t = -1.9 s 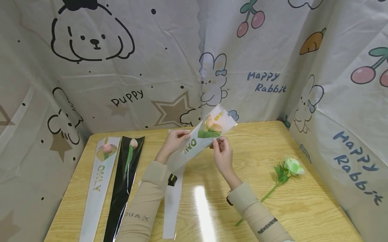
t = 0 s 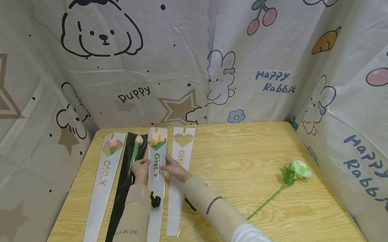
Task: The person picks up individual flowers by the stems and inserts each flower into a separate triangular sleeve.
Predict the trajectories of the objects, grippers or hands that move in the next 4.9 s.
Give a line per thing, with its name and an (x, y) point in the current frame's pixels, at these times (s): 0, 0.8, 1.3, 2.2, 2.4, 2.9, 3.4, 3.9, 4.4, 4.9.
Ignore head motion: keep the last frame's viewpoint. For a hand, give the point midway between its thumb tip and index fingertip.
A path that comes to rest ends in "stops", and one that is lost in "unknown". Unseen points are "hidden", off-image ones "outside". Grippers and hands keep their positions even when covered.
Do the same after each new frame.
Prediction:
white ONLY sleeve with heart window: (177, 184) (178, 180) (182, 181) (189, 176) (186, 173) (184, 175) (185, 177) (189, 179) (188, 182) (189, 182)
left hand: (149, 157) (155, 147) (183, 156) (197, 165) (199, 167) (200, 169) (207, 168) (226, 155) (220, 157) (218, 160)
right hand: (159, 158) (180, 148) (189, 148) (204, 144) (209, 145) (226, 147) (235, 155) (229, 158) (225, 167) (227, 166)

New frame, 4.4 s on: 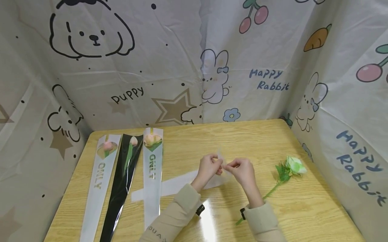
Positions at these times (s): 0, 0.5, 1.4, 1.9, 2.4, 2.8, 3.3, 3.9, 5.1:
right hand: (221, 166) (223, 165) (233, 169) (233, 162) (248, 157) (270, 180) (264, 188) (262, 190) (262, 180)

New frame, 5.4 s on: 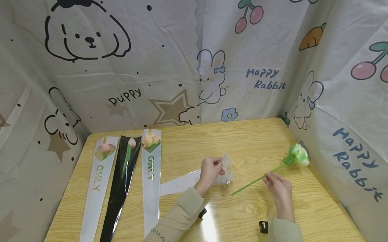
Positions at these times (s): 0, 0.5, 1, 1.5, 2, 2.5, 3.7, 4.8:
pale green rose with stem: (277, 169) (279, 155) (287, 148) (285, 144) (264, 147) (255, 149) (242, 160) (236, 160)
left hand: (217, 159) (217, 160) (218, 160) (221, 160) (221, 160) (223, 159) (228, 157) (227, 154)
right hand: (260, 170) (260, 159) (265, 150) (261, 149) (246, 152) (239, 154) (229, 161) (224, 162)

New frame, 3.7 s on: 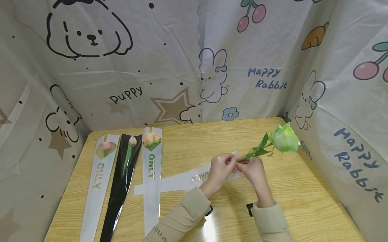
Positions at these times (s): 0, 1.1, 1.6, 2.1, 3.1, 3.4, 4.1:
pale green rose with stem: (244, 159) (238, 160) hidden hidden (235, 155) stops
left hand: (229, 156) (228, 154) (228, 155) (225, 152) (221, 146) stops

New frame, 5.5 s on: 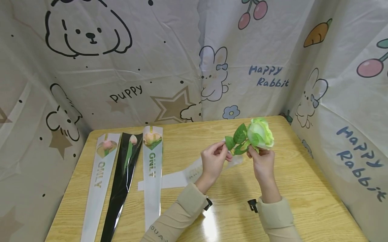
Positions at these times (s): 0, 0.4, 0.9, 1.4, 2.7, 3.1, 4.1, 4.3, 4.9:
white ONLY sleeve with heart window: (192, 174) (191, 173) (190, 172) (190, 168) (190, 165) stops
left hand: (222, 142) (222, 142) (224, 140) (225, 140) (223, 138) (224, 138) (225, 137) (226, 137) (228, 137)
right hand: (244, 142) (241, 143) (238, 142) (235, 147) (255, 140) (255, 138) (239, 142) (238, 143) (234, 147)

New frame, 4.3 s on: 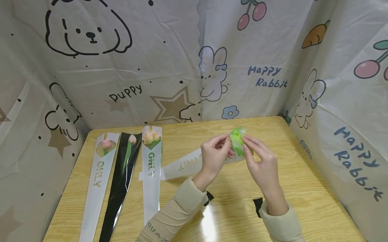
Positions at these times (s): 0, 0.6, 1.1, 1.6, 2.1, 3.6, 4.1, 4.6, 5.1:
white ONLY sleeve with heart window: (190, 163) (191, 163) (191, 163) (190, 163) (190, 163) (192, 164) (198, 162) (203, 164) (192, 168)
pale green rose with stem: (234, 147) (236, 145) (237, 143) (238, 143) (240, 151) (232, 159) (221, 154) (225, 140) (198, 130)
left hand: (225, 137) (227, 137) (229, 138) (230, 139) (231, 139) (228, 139) (210, 144) (207, 140) (187, 137)
right hand: (237, 142) (233, 146) (232, 148) (231, 150) (235, 148) (229, 165) (235, 160) (238, 135) (204, 125)

